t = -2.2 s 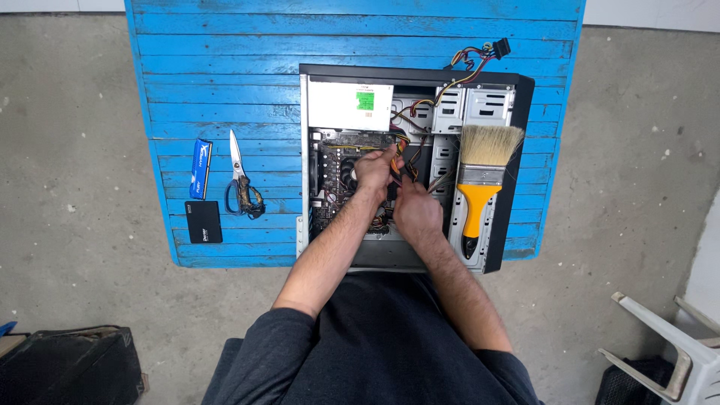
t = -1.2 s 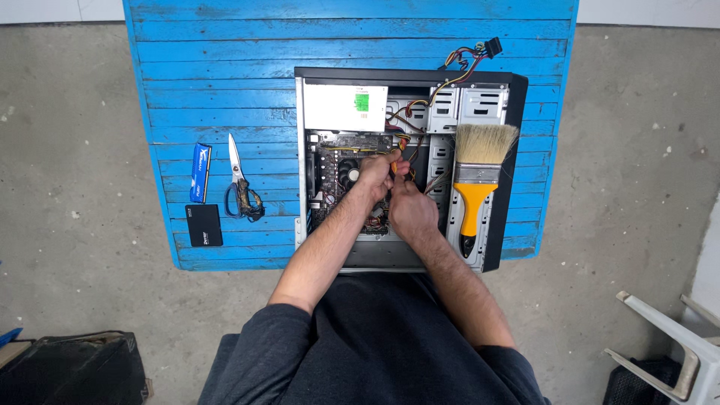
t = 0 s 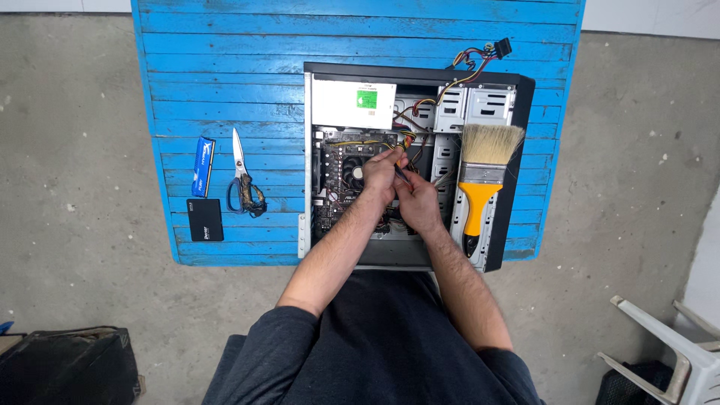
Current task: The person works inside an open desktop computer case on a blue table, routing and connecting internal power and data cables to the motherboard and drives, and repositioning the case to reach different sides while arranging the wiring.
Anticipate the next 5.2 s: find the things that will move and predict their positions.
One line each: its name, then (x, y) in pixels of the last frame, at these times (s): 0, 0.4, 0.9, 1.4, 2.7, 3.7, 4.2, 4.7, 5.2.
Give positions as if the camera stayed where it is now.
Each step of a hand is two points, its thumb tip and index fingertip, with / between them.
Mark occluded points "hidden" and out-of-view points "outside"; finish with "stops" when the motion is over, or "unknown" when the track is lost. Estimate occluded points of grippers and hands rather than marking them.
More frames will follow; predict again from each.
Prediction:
left hand: (399, 149)/(400, 148) (398, 152)/(392, 148) (394, 143)/(390, 141) (393, 143)/(388, 132) (395, 216)/(390, 201) (383, 156)/(394, 166) (396, 144)/(398, 145) (394, 138)/(398, 142) (385, 131)/(394, 142)
right hand: (398, 180)/(398, 172) (395, 187)/(395, 172) (394, 202)/(395, 188) (416, 196)/(404, 191) (401, 204)/(406, 191) (407, 203)/(404, 195) (404, 211)/(404, 200) (400, 219)/(400, 207) (397, 199)/(399, 190)

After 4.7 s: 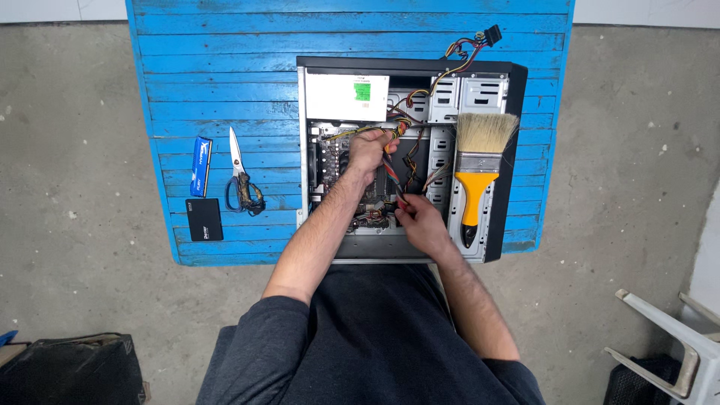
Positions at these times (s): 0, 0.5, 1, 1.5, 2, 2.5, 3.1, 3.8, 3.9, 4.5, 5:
drive power cable with black connectors: (456, 69) (456, 69) (456, 69) (456, 69) (456, 69) (456, 69) (454, 50) (451, 52) (453, 59) (406, 168) (394, 191)
left hand: (390, 132)/(394, 136) (380, 125)/(390, 136) (344, 196)/(345, 177) (367, 190)/(371, 189) (383, 137)/(400, 146) (392, 137)/(394, 139) (389, 146)/(391, 148) stops
right hand: (399, 212)/(398, 200) (395, 192)/(397, 184) (396, 191)/(399, 182) (394, 193)/(397, 185) (401, 212)/(402, 202) (397, 212)/(404, 201) (417, 80)/(413, 60) (428, 91)/(435, 97) (409, 110)/(423, 107) (388, 199)/(399, 186) (391, 213)/(392, 182)

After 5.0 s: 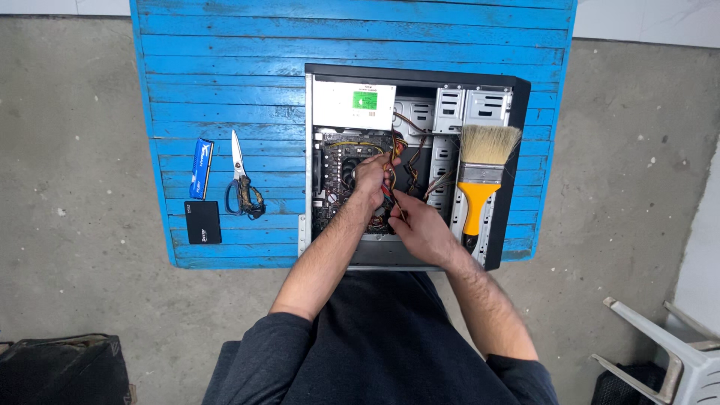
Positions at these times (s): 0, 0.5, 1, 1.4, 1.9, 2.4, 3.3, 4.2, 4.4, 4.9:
drive power cable with black connectors: (396, 200) (395, 195) (415, 189) (444, 112) (407, 119) (402, 125) (418, 129) (412, 124) (406, 132) (398, 136)
right hand: (393, 222)/(394, 191) (387, 235)/(395, 201) (439, 213)/(416, 201) (445, 151)/(448, 113) (409, 143)/(409, 134) (395, 144)/(404, 138) (394, 174)/(393, 147) (404, 152)/(413, 135) (403, 160)/(403, 154) (395, 156)/(394, 150)

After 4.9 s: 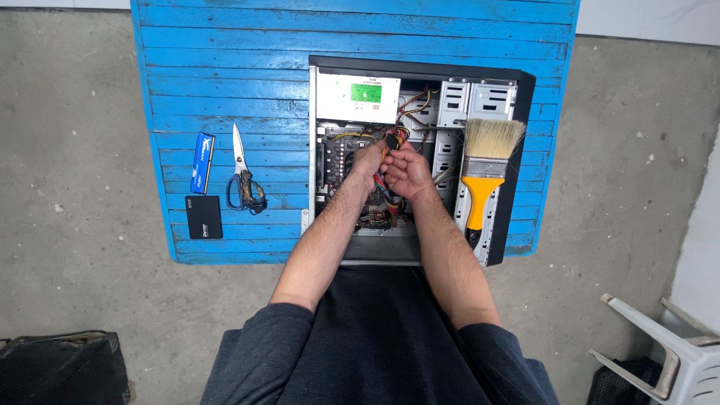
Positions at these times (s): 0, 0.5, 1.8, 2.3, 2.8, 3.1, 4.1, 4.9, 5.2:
drive power cable with black connectors: (398, 132) (398, 131) (397, 132) (400, 134) (404, 141) (410, 140) (397, 152) (403, 143) (405, 146)
right hand: (395, 151)/(395, 145) (389, 146)/(391, 152) (400, 147)/(402, 148) (409, 141)/(411, 147) (406, 153)/(405, 152) (421, 151)/(419, 147) (402, 157)/(409, 142) (397, 138)/(395, 132) (405, 149)/(401, 145)

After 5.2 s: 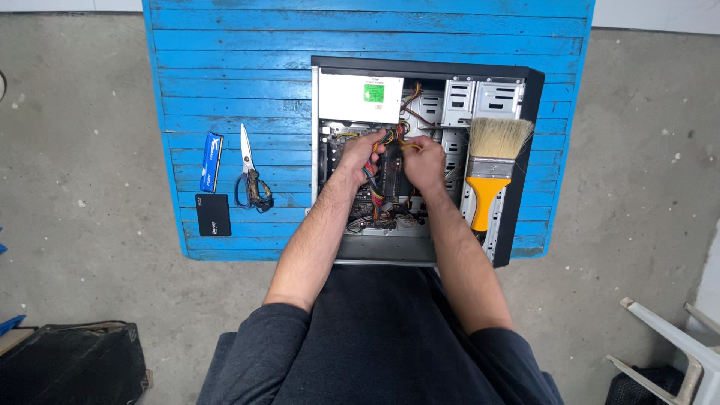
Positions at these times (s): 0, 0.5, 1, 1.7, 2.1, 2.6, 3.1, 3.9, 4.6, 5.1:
thick multicolored power cable bundle: (371, 180) (371, 186) (381, 184) (383, 184) (383, 184) (384, 180) (362, 157) (362, 157) (362, 157) (384, 168)
drive power cable with black connectors: (409, 144) (406, 191) (398, 203) (413, 180) (442, 199) (468, 195) (406, 231) (421, 196) (414, 199) (402, 215)
left hand: (383, 132)/(383, 140) (391, 141)/(389, 145) (388, 137)/(395, 139) (388, 139)/(393, 140) (385, 139)/(391, 139) (387, 157)/(388, 163) (418, 193)/(410, 210) (403, 160)/(400, 153) (404, 148)/(387, 150) (395, 180)/(381, 148)
right hand: (409, 147)/(406, 143) (418, 205)/(422, 209) (407, 212)/(405, 214) (416, 190)/(419, 197) (458, 229)/(457, 226) (497, 229)/(491, 222) (417, 259)/(408, 242) (426, 162)/(417, 163) (427, 147)/(422, 145) (395, 159)/(405, 154)

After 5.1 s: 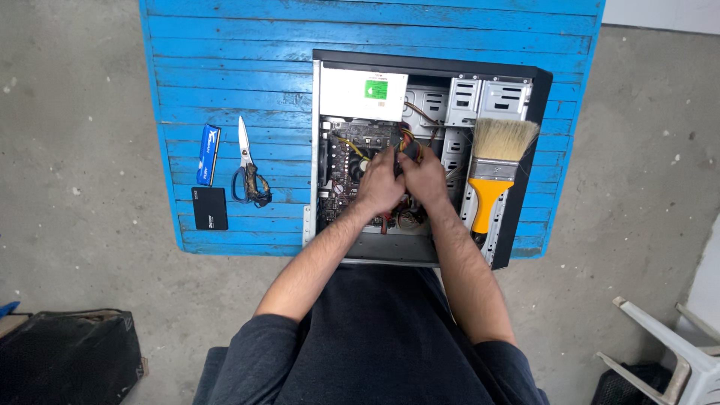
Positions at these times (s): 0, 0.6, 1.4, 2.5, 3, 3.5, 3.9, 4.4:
thick multicolored power cable bundle: (396, 169) (377, 178) (383, 193) (373, 167) (391, 149) (393, 161) (395, 165) (411, 176)
left hand: (401, 178)/(388, 144) (401, 192)/(388, 172) (407, 207)/(400, 182) (393, 203)/(396, 184) (369, 153)/(375, 156) (363, 175)/(365, 169) (366, 178)/(368, 173) (382, 188)/(379, 202)
right hand: (402, 156)/(412, 152) (415, 142)/(424, 135) (387, 153)/(389, 144) (412, 160)/(412, 159) (395, 144)/(394, 150) (402, 144)/(399, 151) (402, 143)/(398, 150) (398, 144)/(401, 146)

